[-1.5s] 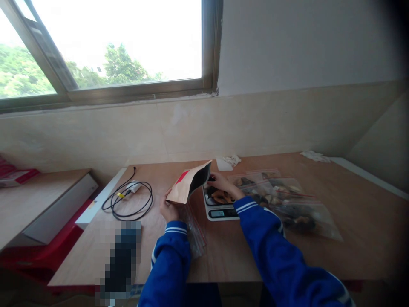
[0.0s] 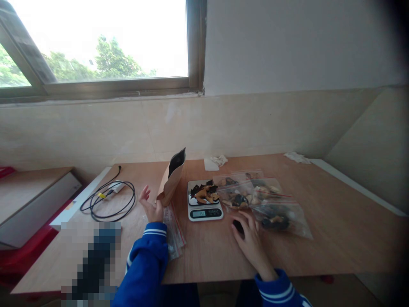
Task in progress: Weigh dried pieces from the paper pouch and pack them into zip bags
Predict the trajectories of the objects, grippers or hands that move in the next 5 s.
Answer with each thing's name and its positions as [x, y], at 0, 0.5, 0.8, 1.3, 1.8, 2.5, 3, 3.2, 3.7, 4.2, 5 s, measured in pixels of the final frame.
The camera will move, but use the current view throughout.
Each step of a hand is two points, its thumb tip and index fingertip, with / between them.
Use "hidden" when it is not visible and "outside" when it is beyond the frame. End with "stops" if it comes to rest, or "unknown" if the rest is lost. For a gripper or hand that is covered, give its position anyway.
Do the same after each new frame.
brown paper pouch with red label: [171, 179] [158, 174] stops
clear zip bag: hidden hidden [161, 236] [161, 236] [168, 233] [176, 230] [189, 221] [192, 205] [178, 199] [177, 201] [180, 206]
bunch of tan and dark dried pieces: [205, 193] [205, 193] [205, 193] [205, 193] [205, 193] [205, 193] [205, 193] [205, 193] [203, 192] [202, 193] [188, 186]
small dark dried piece: hidden hidden [193, 195] [214, 207] [233, 221] stops
left hand: [160, 197]/[147, 188] [148, 204]/[140, 203] [127, 228]/[121, 230] [166, 224]/[166, 219] [171, 230]/[172, 222] [176, 227]/[175, 212] [180, 207]/[183, 201] [183, 194]/[184, 189] [170, 192]/[168, 188] [170, 193]/[169, 190] [175, 195]/[173, 191]
right hand: [235, 226]/[232, 217] [209, 211]/[206, 204] [192, 196]/[191, 193] [215, 207]/[212, 207] [240, 227]/[235, 222] [202, 237]/[196, 229] [215, 222]/[209, 223] [221, 210]/[218, 201] [208, 197]/[210, 184] [210, 194]/[208, 185] [185, 186]/[180, 180]

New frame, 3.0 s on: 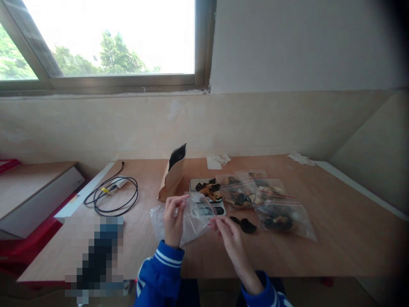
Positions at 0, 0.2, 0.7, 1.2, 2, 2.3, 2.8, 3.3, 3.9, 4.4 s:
clear zip bag: [194, 217] [197, 201] [181, 196] [180, 197] [184, 202] [183, 203] [181, 198] [180, 199] [185, 200] [184, 200]
bunch of tan and dark dried pieces: [209, 189] [209, 189] [205, 190] [204, 190] [190, 182] [188, 187] hidden hidden [189, 198] [189, 200]
left hand: [183, 203]/[186, 198] [186, 191]/[187, 186] [173, 189]/[171, 185] [172, 190]/[171, 186] [178, 191]/[175, 187] [177, 192]/[175, 187] [171, 191]/[171, 186] [172, 191]/[172, 187] [176, 192]/[175, 189] [175, 192]/[174, 188]
right hand: [217, 219]/[211, 220] [224, 208]/[221, 199] [210, 195]/[212, 183] [212, 193]/[210, 184] [188, 183]/[183, 177] [187, 183]/[182, 173] [197, 191]/[198, 180] [197, 192]/[197, 187] [189, 177]/[187, 178] [192, 176]/[188, 178]

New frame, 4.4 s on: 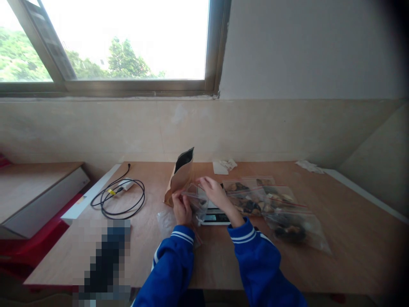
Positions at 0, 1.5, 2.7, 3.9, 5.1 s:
clear zip bag: [197, 205] [203, 206] [211, 210] [213, 210] [216, 209]
bunch of tan and dark dried pieces: [199, 205] [203, 208] [209, 214] [212, 213] [216, 211]
left hand: [184, 196]/[183, 192] [192, 206]/[192, 196] [191, 198]/[191, 201] [193, 199]/[193, 203] [196, 200]/[197, 198]
right hand: [202, 180]/[197, 182] [213, 196]/[207, 193] [235, 204]/[226, 204] [237, 203]/[232, 204] [238, 206]/[237, 203]

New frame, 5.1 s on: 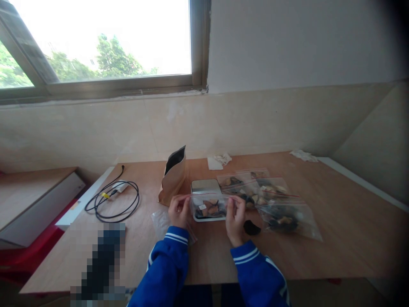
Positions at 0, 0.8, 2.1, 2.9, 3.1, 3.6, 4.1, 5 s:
right hand: [230, 202]/[230, 199] [231, 201]/[230, 200] [228, 204]/[228, 202] [223, 203]/[221, 202] [221, 202]/[220, 201] [225, 200]/[222, 200] [220, 201]/[217, 199] [220, 201]/[218, 201]

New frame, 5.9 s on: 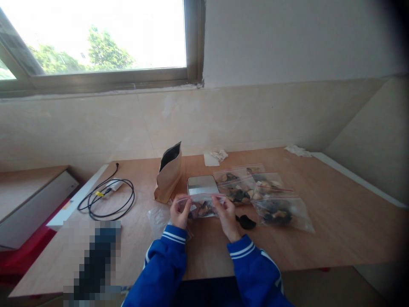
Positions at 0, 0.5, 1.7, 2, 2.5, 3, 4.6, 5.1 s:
clear zip bag: [203, 206] [203, 206] [204, 208] [204, 208] [204, 208] [203, 209] [209, 215] [253, 196]
bunch of tan and dark dried pieces: [203, 208] [203, 209] [204, 210] [204, 209] [204, 211] [203, 211] [209, 219] [253, 200]
left hand: [190, 200]/[189, 198] [191, 199]/[191, 198] [197, 202]/[196, 202] [196, 203]/[195, 202] [199, 204]/[199, 203] [198, 204]/[198, 205] [193, 197]/[201, 206] [165, 196]/[145, 187]
right hand: [213, 198]/[211, 196] [215, 198]/[212, 197] [213, 199]/[211, 200] [213, 200]/[212, 200] [210, 203]/[209, 204] [209, 203]/[208, 207] [228, 201]/[225, 211] [271, 175]/[265, 191]

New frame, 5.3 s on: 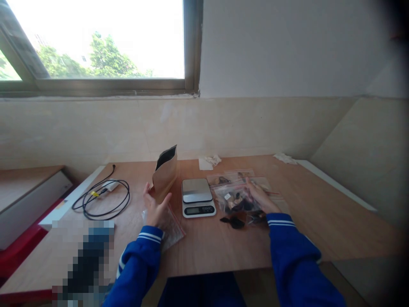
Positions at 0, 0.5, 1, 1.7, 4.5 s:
brown paper pouch with red label: [164, 174] [166, 171] [166, 173] [168, 178] [165, 194]
large dark dried piece: [236, 223] [236, 223] [229, 218] [201, 190] [201, 190]
small dark dried piece: [224, 220] [224, 220] [218, 217] [191, 185] [191, 185]
left hand: [169, 195]/[148, 183] [163, 191]/[157, 184] [159, 193]/[156, 187] [159, 197]/[157, 190] [145, 195]/[145, 189]
right hand: [248, 178]/[249, 191] [231, 210]/[227, 207] [222, 215]/[217, 215] [205, 181]/[201, 173] [158, 190]/[155, 185]

